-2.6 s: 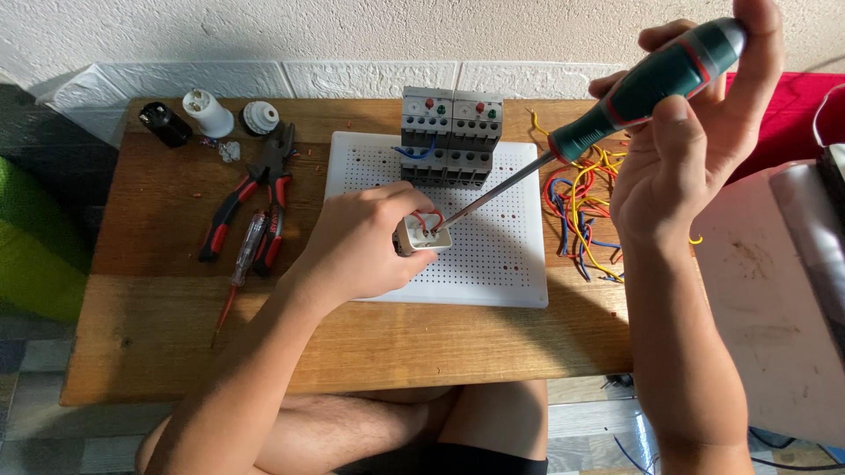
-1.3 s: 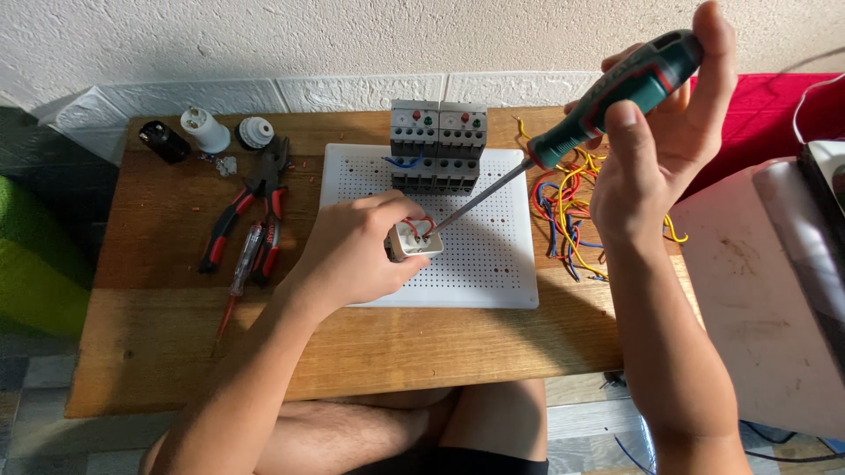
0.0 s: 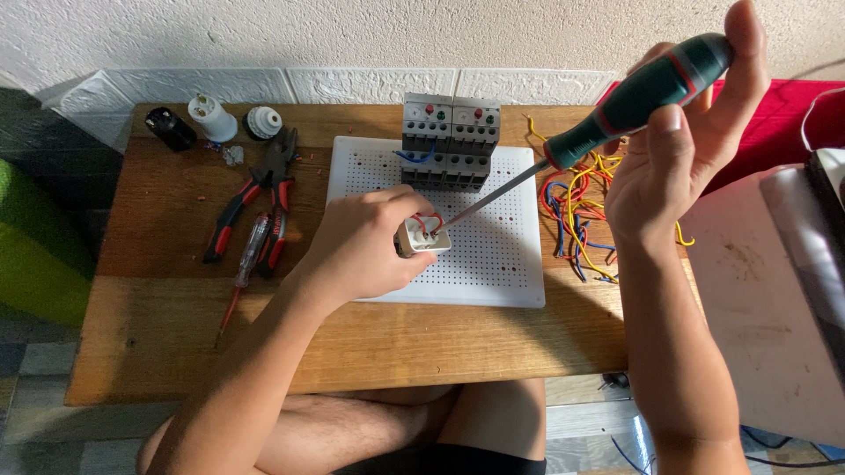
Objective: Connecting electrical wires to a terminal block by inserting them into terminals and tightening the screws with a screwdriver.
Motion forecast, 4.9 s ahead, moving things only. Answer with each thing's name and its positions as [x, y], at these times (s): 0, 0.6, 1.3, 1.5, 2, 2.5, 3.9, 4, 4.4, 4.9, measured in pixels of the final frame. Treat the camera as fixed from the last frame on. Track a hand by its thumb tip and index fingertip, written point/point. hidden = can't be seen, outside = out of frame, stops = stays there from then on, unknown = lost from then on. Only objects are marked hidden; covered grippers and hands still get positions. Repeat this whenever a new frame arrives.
right hand: [666, 103]/[749, 14] [665, 107]/[732, 12] [653, 128]/[726, 31] [679, 111]/[730, 27] [666, 106]/[732, 21] [677, 116]/[721, 56] [673, 107]/[728, 18] [669, 101]/[735, 16] [660, 101]/[719, 32] [670, 100]/[714, 26]

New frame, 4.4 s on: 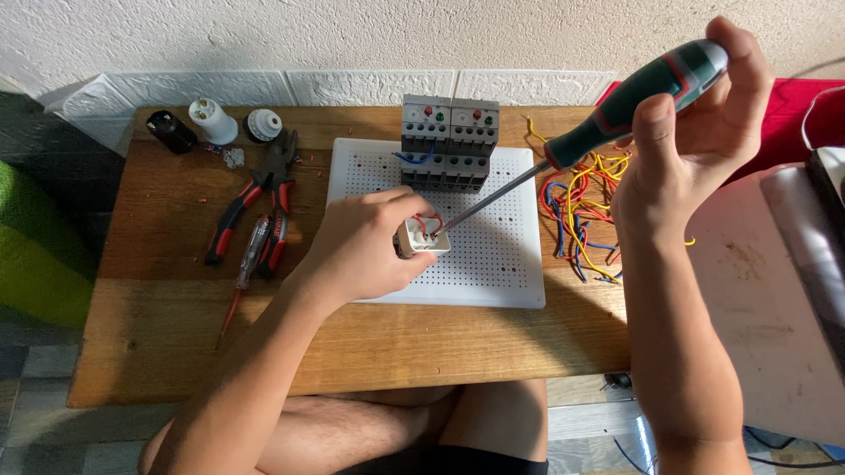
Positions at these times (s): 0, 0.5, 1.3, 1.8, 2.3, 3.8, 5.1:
right hand: [657, 100]/[715, 31] [667, 99]/[710, 25] [655, 95]/[716, 38] [665, 112]/[723, 10] [655, 99]/[729, 12] [656, 109]/[723, 29] [656, 87]/[722, 61]

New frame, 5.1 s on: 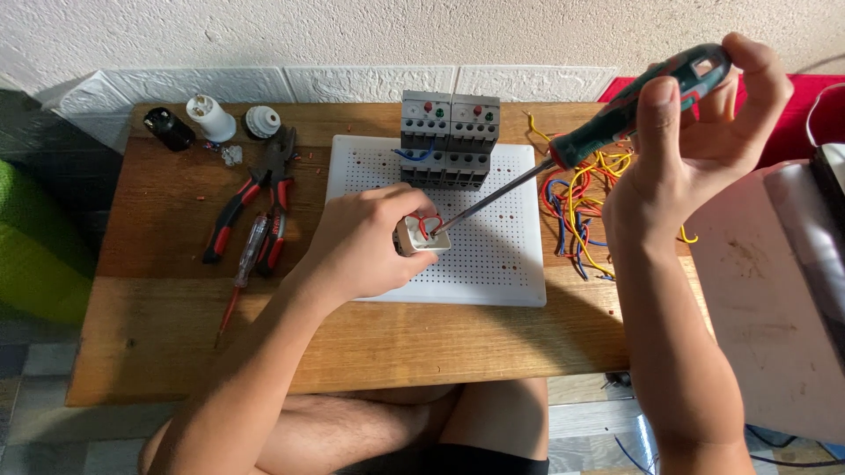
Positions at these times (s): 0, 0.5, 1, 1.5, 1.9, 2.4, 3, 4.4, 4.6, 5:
green-handled screwdriver: [606, 123] [595, 109] [604, 118] [599, 113] [601, 114] [606, 120] [608, 122] [523, 210] [536, 212] [548, 203]
white switch with red wires: [424, 234] [423, 233] [424, 232] [424, 232] [424, 231] [424, 231] [425, 229] [450, 206] [454, 208] [448, 195]
left hand: [434, 254]/[429, 219] [431, 253]/[429, 219] [433, 250]/[429, 217] [432, 253]/[429, 216] [430, 250]/[429, 213] [431, 250]/[431, 212] [430, 247]/[433, 200] [445, 224]/[433, 211] [451, 227]/[424, 218] [452, 214]/[411, 209]
right hand: [660, 80]/[728, 53] [668, 84]/[718, 12] [663, 85]/[729, 27] [669, 87]/[725, 24] [662, 84]/[734, 23] [663, 91]/[745, 28] [664, 95]/[754, 20] [476, 201]/[489, 180] [486, 196]/[498, 184] [501, 185]/[512, 178]

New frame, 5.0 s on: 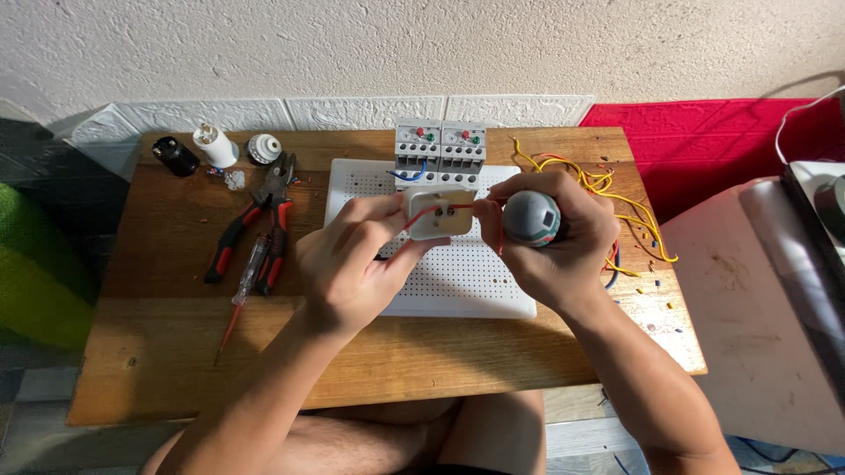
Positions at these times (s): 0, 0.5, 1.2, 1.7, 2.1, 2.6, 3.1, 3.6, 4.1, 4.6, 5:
green-handled screwdriver: [531, 218] [522, 221] [537, 244] [546, 215] [538, 225] [538, 230] [568, 222] [590, 213] [571, 225] [521, 248] [510, 253]
white switch with red wires: [440, 212] [444, 209] [452, 243] [452, 221] [449, 214] [452, 226] [446, 228] [448, 233] [447, 242] [451, 262] [449, 268]
left hand: [443, 230]/[406, 225] [425, 220]/[419, 211] [425, 253]/[436, 211] [432, 262]/[432, 209] [436, 256]/[433, 202] [434, 264]/[439, 207] [432, 268]/[434, 212] [434, 272]/[433, 227] [439, 272]/[440, 250] [422, 284]/[451, 271] [420, 284]/[439, 284]
right hand: [488, 203]/[498, 196] [487, 204]/[494, 202] [475, 228]/[486, 224] [481, 204]/[502, 197] [485, 207]/[502, 202] [487, 206]/[506, 205] [491, 209]/[518, 201] [505, 218]/[540, 210] [512, 233]/[527, 222] [526, 248]/[493, 243] [513, 253]/[490, 244]

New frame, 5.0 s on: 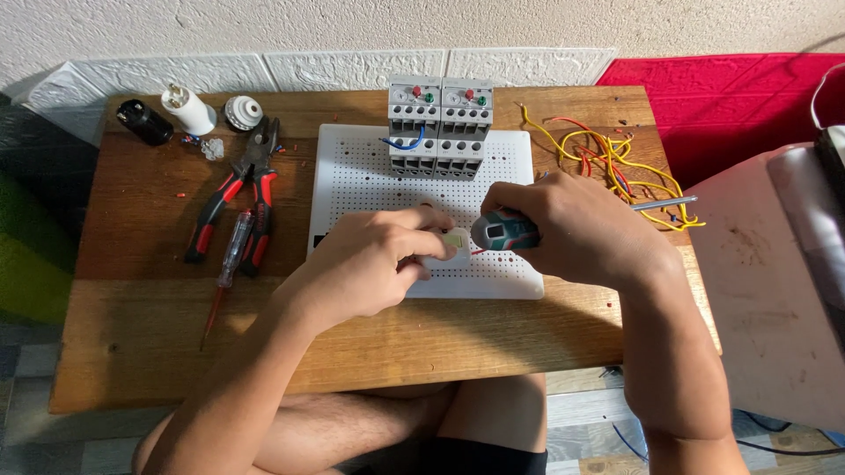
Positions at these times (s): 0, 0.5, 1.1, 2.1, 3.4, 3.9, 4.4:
green-handled screwdriver: [518, 231] [521, 230] [523, 230] [522, 234] [567, 87] [515, 118] [495, 127]
left hand: [418, 265]/[439, 265] [434, 276]/[452, 271] [434, 279]/[451, 275] [430, 276]/[453, 230] [436, 289]/[446, 247] [437, 281]/[406, 286] [441, 278]/[396, 286]
right hand: [521, 232]/[495, 222] [527, 247]/[501, 219] [515, 247]/[508, 226] [508, 254]/[503, 228] [592, 100]/outside [517, 138]/[519, 15] [509, 131]/[520, 32]

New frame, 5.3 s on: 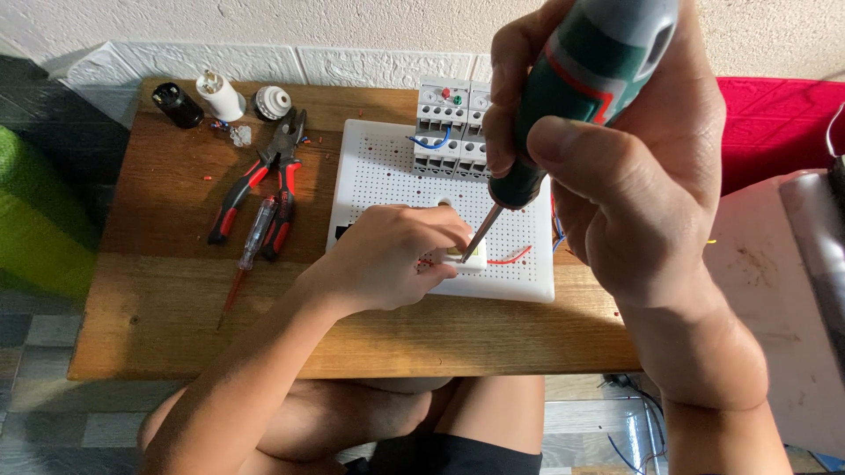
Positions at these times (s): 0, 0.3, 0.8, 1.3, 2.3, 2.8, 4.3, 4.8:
green-handled screwdriver: [539, 125] [537, 116] [553, 115] [562, 107] [545, 152] [553, 134] [531, 151] [572, 116]
left hand: [448, 271]/[433, 272] [449, 272]/[430, 272] [454, 270]/[464, 258] [453, 270]/[465, 259] [450, 272]/[459, 259] [450, 267]/[462, 256] stops
right hand: [540, 138]/[572, 55] [533, 135]/[572, 46] [497, 126]/outside [525, 120]/outside [646, 115]/outside [527, 191]/[619, 10] [581, 133]/[581, 13] [646, 102]/outside

